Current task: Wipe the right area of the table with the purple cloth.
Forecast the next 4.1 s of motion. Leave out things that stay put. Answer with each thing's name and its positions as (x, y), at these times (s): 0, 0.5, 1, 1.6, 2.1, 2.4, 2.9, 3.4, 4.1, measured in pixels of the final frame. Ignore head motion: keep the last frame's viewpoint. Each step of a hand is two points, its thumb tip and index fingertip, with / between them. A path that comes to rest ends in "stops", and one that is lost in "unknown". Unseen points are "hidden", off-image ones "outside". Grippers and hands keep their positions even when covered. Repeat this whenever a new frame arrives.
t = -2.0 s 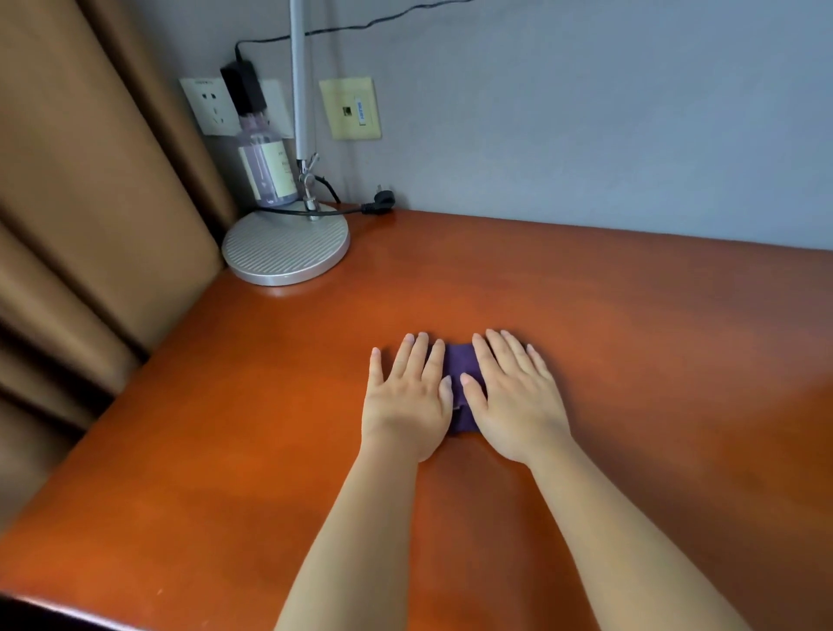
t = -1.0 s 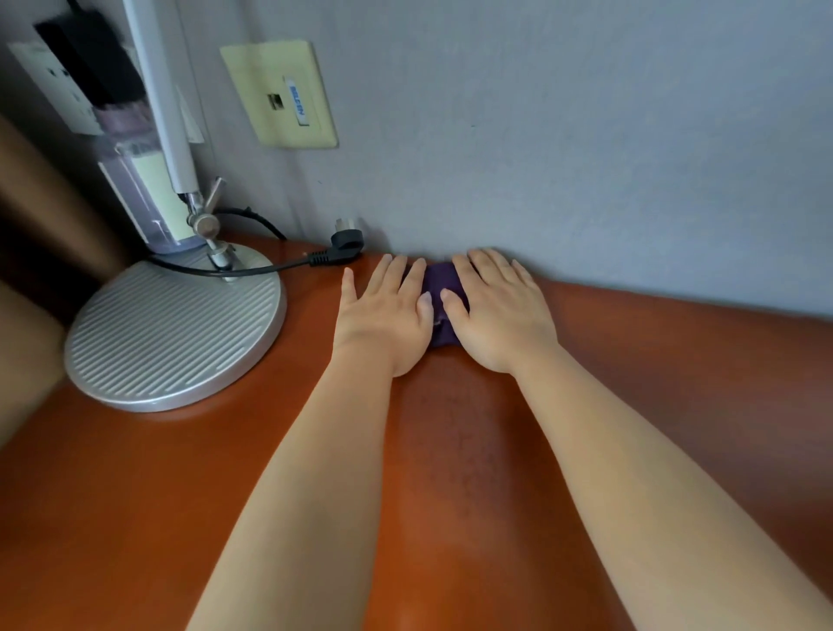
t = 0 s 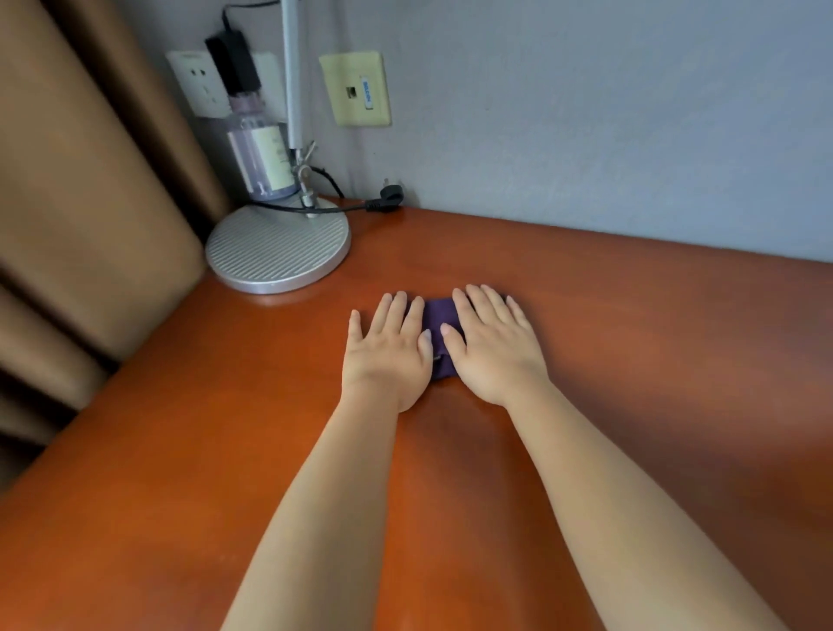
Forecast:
purple cloth: (440, 337) (392, 433) (371, 314) (314, 494) (218, 578) (186, 464) (183, 349) (158, 437) (50, 593)
left hand: (425, 324)/(416, 289) (374, 412)/(365, 362) (355, 302)/(343, 273) (289, 484)/(279, 423) (193, 552)/(187, 479) (159, 446)/(152, 397) (152, 340)/(137, 313) (120, 435)/(104, 392) outside
right hand: (447, 319)/(457, 282) (395, 420)/(404, 363) (373, 295)/(373, 260) (316, 468)/(329, 404) (196, 580)/(234, 459) (168, 445)/(190, 377) (170, 327)/(165, 292) (147, 413)/(156, 361) (33, 565)/(52, 484)

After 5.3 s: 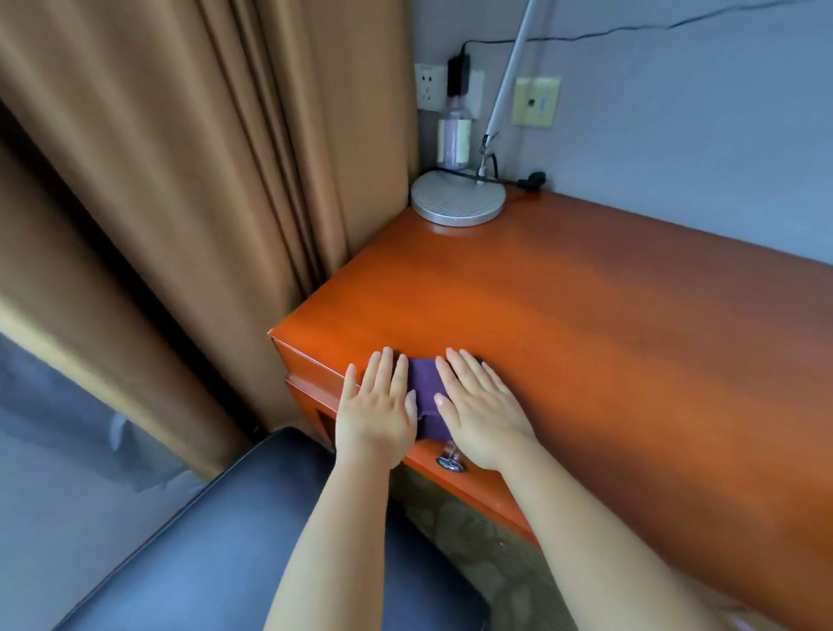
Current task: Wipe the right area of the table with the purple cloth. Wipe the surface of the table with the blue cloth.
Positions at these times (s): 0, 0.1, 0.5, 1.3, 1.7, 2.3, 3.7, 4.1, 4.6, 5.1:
purple cloth: (427, 398) (449, 404) (563, 439) (686, 389) (726, 424) outside outside outside outside outside
left hand: (416, 382)/(404, 346) (438, 386)/(426, 347) (551, 420)/(539, 375) (681, 373)/(672, 336) (718, 404)/(712, 363) outside outside outside outside outside
right hand: (443, 394)/(437, 349) (466, 399)/(462, 353) (601, 444)/(585, 387) (707, 382)/(713, 346) (768, 429)/(761, 389) outside outside outside outside outside

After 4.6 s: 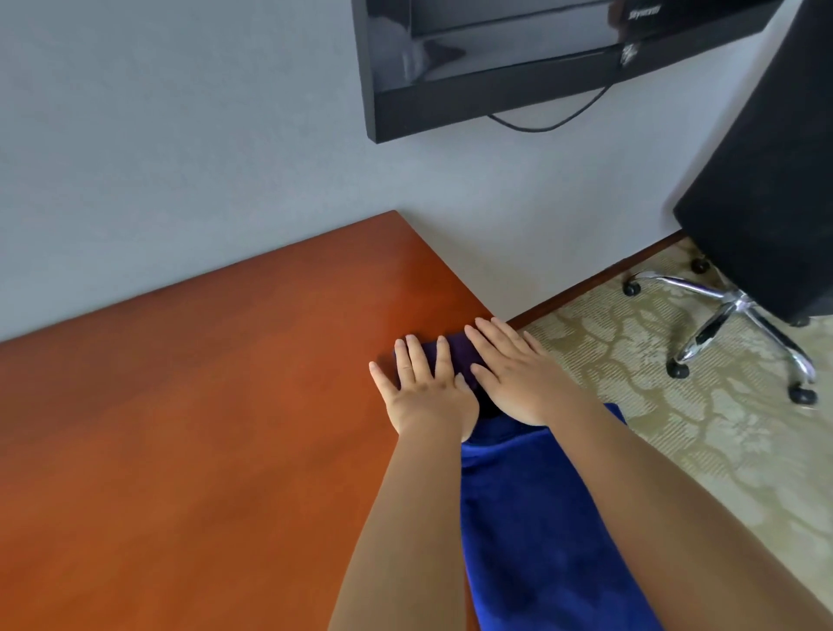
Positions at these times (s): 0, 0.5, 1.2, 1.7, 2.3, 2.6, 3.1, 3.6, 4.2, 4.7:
purple cloth: (462, 373) (475, 357) stops
blue cloth: (547, 527) (547, 527) (550, 519) (528, 569) (393, 600) (364, 507) outside outside (339, 475) outside
left hand: (456, 368)/(437, 329) (464, 363)/(443, 328) (515, 509)/(500, 437) (491, 563)/(466, 460) (347, 604)/(330, 495) (324, 492)/(304, 435) outside (358, 601)/(318, 535) (303, 467)/(270, 424) outside/(440, 567)
right hand: (474, 360)/(467, 318) (503, 364)/(504, 323) (531, 454)/(543, 402) (518, 536)/(536, 458) (384, 566)/(399, 483) (351, 487)/(360, 418) outside/(421, 596) (391, 623)/(377, 509) (322, 463)/(317, 402) outside/(489, 538)

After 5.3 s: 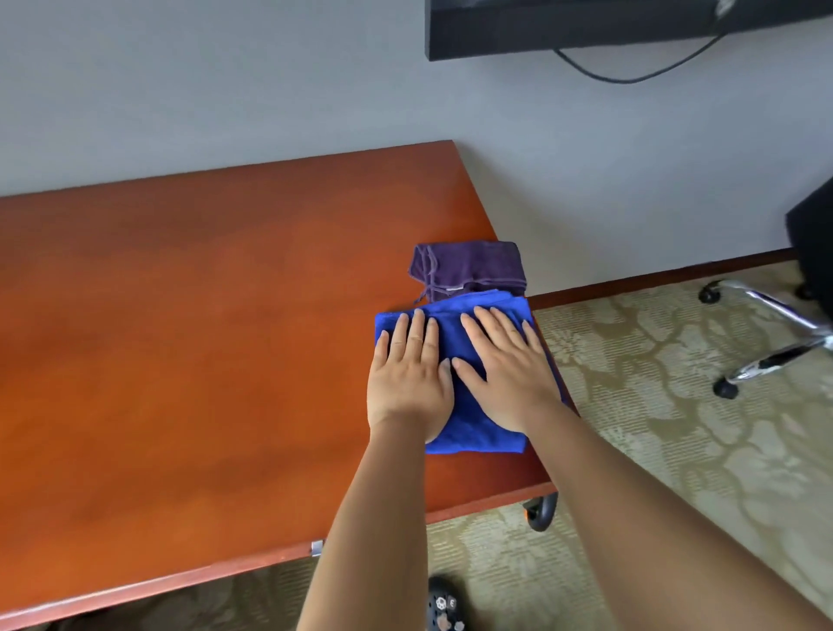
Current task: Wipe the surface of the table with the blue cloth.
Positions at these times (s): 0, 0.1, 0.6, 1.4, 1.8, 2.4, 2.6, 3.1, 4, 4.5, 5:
blue cloth: (462, 373) (463, 364) (475, 458) (458, 383) (421, 447) (354, 398) (343, 350) (320, 275) (318, 197) (324, 250) (328, 196)
left hand: (443, 352)/(427, 309) (443, 342)/(429, 301) (459, 434)/(443, 379) (436, 364)/(423, 320) (397, 429)/(380, 378) (329, 379)/(313, 336) (317, 332)/(300, 295) (297, 260)/(283, 229) (297, 180)/(289, 158) (303, 234)/(293, 204) (308, 176)/(301, 153)
right hand: (460, 358)/(466, 309) (457, 345)/(467, 300) (470, 444)/(491, 381) (448, 366)/(465, 317) (410, 433)/(428, 370) (343, 385)/(358, 332) (332, 332)/(346, 295) (314, 249)/(321, 229) (316, 181)/(322, 157) (322, 227)/(331, 210) (329, 179)/(334, 155)

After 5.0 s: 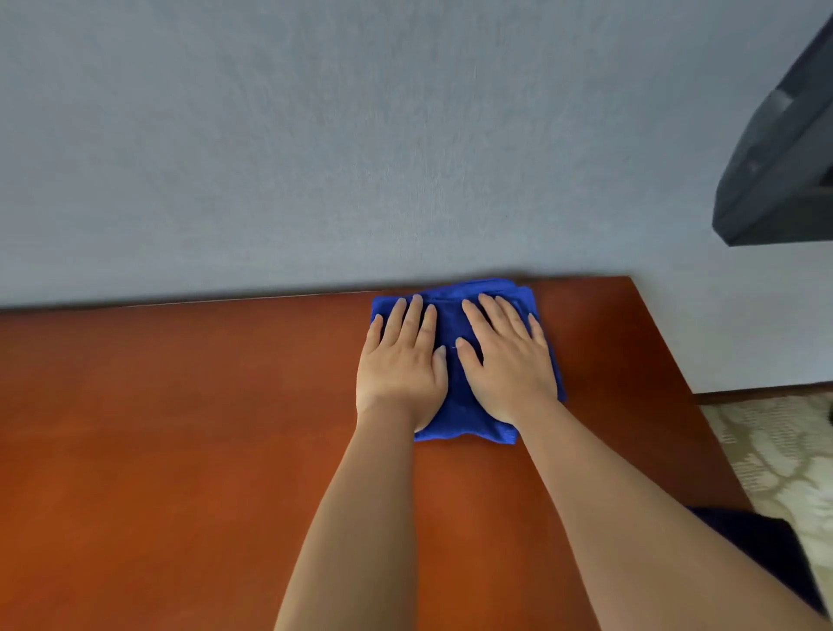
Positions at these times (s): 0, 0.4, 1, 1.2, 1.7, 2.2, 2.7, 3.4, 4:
blue cloth: (459, 362) (460, 334) (483, 520) (486, 528) (473, 361) (482, 352) (512, 478) (515, 330) (615, 429)
left hand: (438, 337)/(426, 294) (439, 311)/(430, 272) (456, 495)/(437, 429) (458, 503)/(438, 435) (452, 339)/(441, 296) (462, 332)/(450, 289) (489, 460)/(466, 400) (497, 307)/(483, 268) (598, 409)/(575, 355)
right hand: (463, 336)/(469, 295) (464, 310)/(473, 273) (494, 509)/(487, 425) (495, 513)/(487, 429) (476, 338)/(483, 297) (485, 332)/(494, 290) (525, 468)/(505, 393) (515, 307)/(519, 268) (635, 417)/(610, 355)

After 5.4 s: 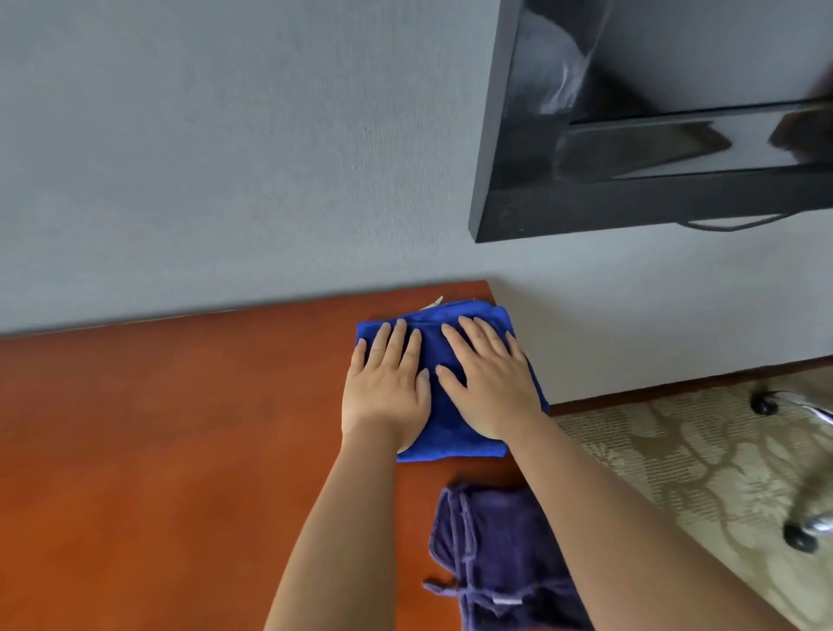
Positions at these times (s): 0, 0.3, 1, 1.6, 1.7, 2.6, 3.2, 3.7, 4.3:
blue cloth: (442, 381) (440, 326) (314, 462) (220, 376) (221, 358) (169, 453) (198, 351) (147, 463) (119, 491)
left hand: (422, 361)/(411, 318) (423, 303)/(415, 269) (283, 457)/(286, 392) (190, 358)/(188, 318) (193, 338)/(192, 300) (138, 434)/(139, 382) (173, 329)/(177, 292) (112, 449)/(115, 395) (88, 468)/(94, 412)
right hand: (440, 365)/(447, 320) (440, 305)/(447, 269) (302, 448)/(325, 385) (211, 357)/(230, 313) (213, 337)/(231, 296) (146, 441)/(194, 382) (194, 329)/(213, 291) (128, 445)/(170, 388) (91, 475)/(146, 409)

